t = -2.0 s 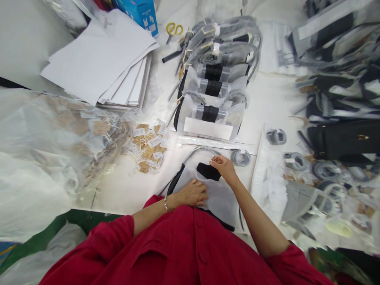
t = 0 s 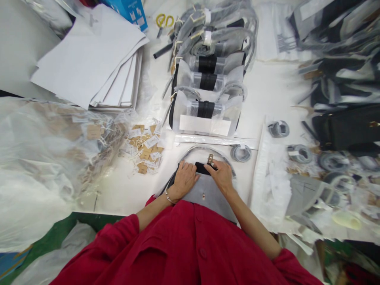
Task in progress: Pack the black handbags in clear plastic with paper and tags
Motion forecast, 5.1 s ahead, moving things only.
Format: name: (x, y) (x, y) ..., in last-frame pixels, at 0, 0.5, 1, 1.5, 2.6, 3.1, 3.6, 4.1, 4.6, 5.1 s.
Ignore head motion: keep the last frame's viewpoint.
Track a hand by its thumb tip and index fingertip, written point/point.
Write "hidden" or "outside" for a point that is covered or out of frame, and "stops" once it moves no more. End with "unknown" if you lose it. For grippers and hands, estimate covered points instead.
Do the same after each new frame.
black handbag with protective sheet and gold clasp: (204, 190) (200, 188) (201, 193) (199, 196) (199, 194) (200, 195) (210, 189) (210, 183) (208, 186) (208, 188)
left hand: (199, 176)/(195, 170) (191, 174)/(195, 171) (192, 195)/(198, 188) (195, 211)/(196, 209) (192, 214)/(199, 213) (192, 214)/(198, 211) (187, 191)/(198, 184) (204, 168)/(199, 164) (202, 166)/(198, 160) (197, 198)/(206, 187)
right hand: (207, 165)/(209, 162) (206, 192)/(201, 189) (207, 200)/(202, 196) (206, 212)/(197, 207) (200, 204)/(200, 205) (201, 200)/(201, 201) (227, 191)/(231, 180) (221, 185)/(226, 176) (222, 183)/(225, 177) (210, 209)/(213, 193)

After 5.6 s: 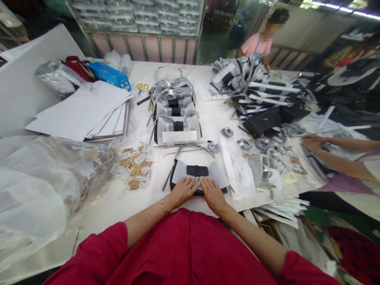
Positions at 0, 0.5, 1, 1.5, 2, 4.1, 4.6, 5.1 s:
left hand: (192, 189)/(200, 184) (190, 180)/(199, 175) (185, 183)/(197, 179) (180, 192)/(190, 186) (196, 189)/(202, 184) unknown
right hand: (204, 192)/(200, 180) (204, 181)/(198, 176) (204, 183)/(199, 178) (208, 188)/(200, 182) (210, 187)/(198, 180) unknown

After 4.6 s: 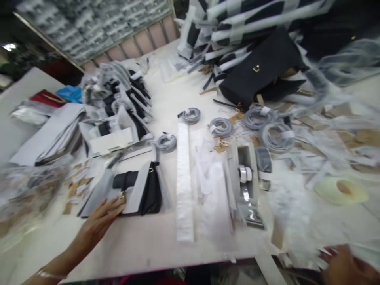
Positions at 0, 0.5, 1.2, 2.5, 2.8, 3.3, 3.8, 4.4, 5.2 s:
black handbag with protective sheet and gold clasp: (126, 190) (124, 192) (101, 201) (120, 196) (114, 199) (105, 196) (88, 191) (89, 188) (85, 190)
long white foam strip: hidden outside (116, 230) (126, 220) (118, 226) (110, 225) (90, 212) (99, 207) (86, 209)
left hand: (110, 215)/(123, 208) (108, 218)/(125, 210) (92, 221)/(104, 219) (108, 228)/(116, 221) (103, 232)/(111, 226) (99, 223)/(104, 212) (83, 217)/(87, 202) (79, 222)/(90, 197) (82, 207)/(93, 199)

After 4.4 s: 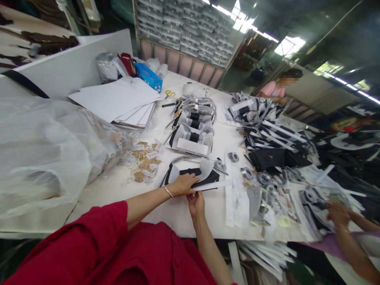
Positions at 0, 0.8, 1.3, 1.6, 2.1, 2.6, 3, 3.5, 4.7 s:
black handbag with protective sheet and gold clasp: (191, 174) (188, 174) (189, 174) (188, 174) (190, 173) (187, 173) (184, 172) (184, 177) (192, 178)
long white foam strip: (196, 188) (190, 187) (191, 185) (191, 186) (192, 185) (187, 177) (182, 177) (185, 180) (193, 183)
left hand: (194, 193)/(199, 181) (191, 185)/(194, 182) (191, 184)/(195, 182) (192, 185)/(194, 183) (188, 187)/(194, 180) (185, 178)/(193, 177) (183, 184)/(187, 182) (184, 178)/(188, 176) (191, 183)/(197, 175)
right hand: (198, 187)/(196, 187) (195, 185)/(192, 186) (196, 180)/(192, 183) (194, 179)/(191, 181) (196, 179)/(193, 183) (194, 173)/(190, 177) (183, 185)/(189, 174) (193, 197)/(195, 174) (220, 171)/(219, 166)

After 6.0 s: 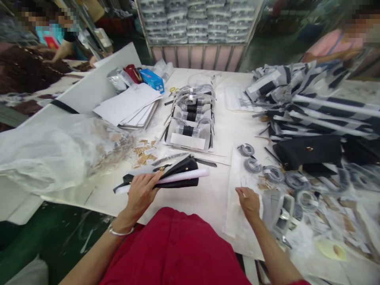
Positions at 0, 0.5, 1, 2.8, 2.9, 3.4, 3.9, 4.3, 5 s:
black handbag with protective sheet and gold clasp: (163, 174) (165, 174) (162, 167) (159, 173) (158, 173) (158, 175) (155, 176) (159, 177) hidden
long white foam strip: (163, 180) (166, 179) (162, 171) (157, 180) (156, 181) (156, 183) (153, 185) (156, 186) hidden
translucent tissue sheet: (240, 198) (208, 198) (220, 188) (247, 210) (227, 199) (246, 158) (248, 191) (249, 211) hidden
left hand: (158, 184)/(161, 173) (158, 181)/(162, 172) (155, 177)/(154, 167) (151, 185)/(152, 174) (151, 186)/(151, 175) (152, 189)/(151, 178) (149, 191)/(148, 179) (153, 191)/(151, 180) unknown
right hand: (236, 188)/(235, 190) (195, 205)/(194, 208) (227, 180)/(226, 180) (238, 191)/(239, 181) (232, 204)/(233, 192) (259, 155)/(262, 151) unknown

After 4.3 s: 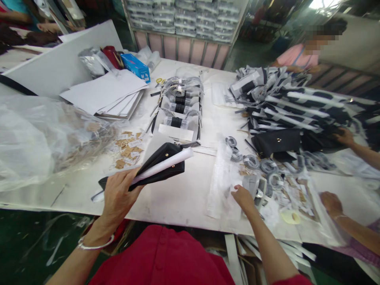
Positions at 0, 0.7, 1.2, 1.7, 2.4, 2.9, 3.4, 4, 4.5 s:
black handbag with protective sheet and gold clasp: (148, 165) hidden hidden (127, 144) (170, 151) (179, 183) (180, 184) (181, 182) (172, 174)
long white foam strip: (145, 174) hidden hidden (128, 153) (173, 163) (173, 202) (150, 184) hidden hidden
white tissue strip: hidden (221, 154) (218, 141) (219, 147) (175, 211) (159, 235) (158, 224) (160, 212) (155, 205)
right hand: (231, 190)/(231, 188) (223, 137)/(225, 138) (223, 130)/(223, 132) (221, 135)/(222, 138) (174, 197)/(176, 200) (166, 212)/(170, 211) (159, 186)/(161, 174) (197, 191)/(210, 190) (189, 179)/(204, 177)

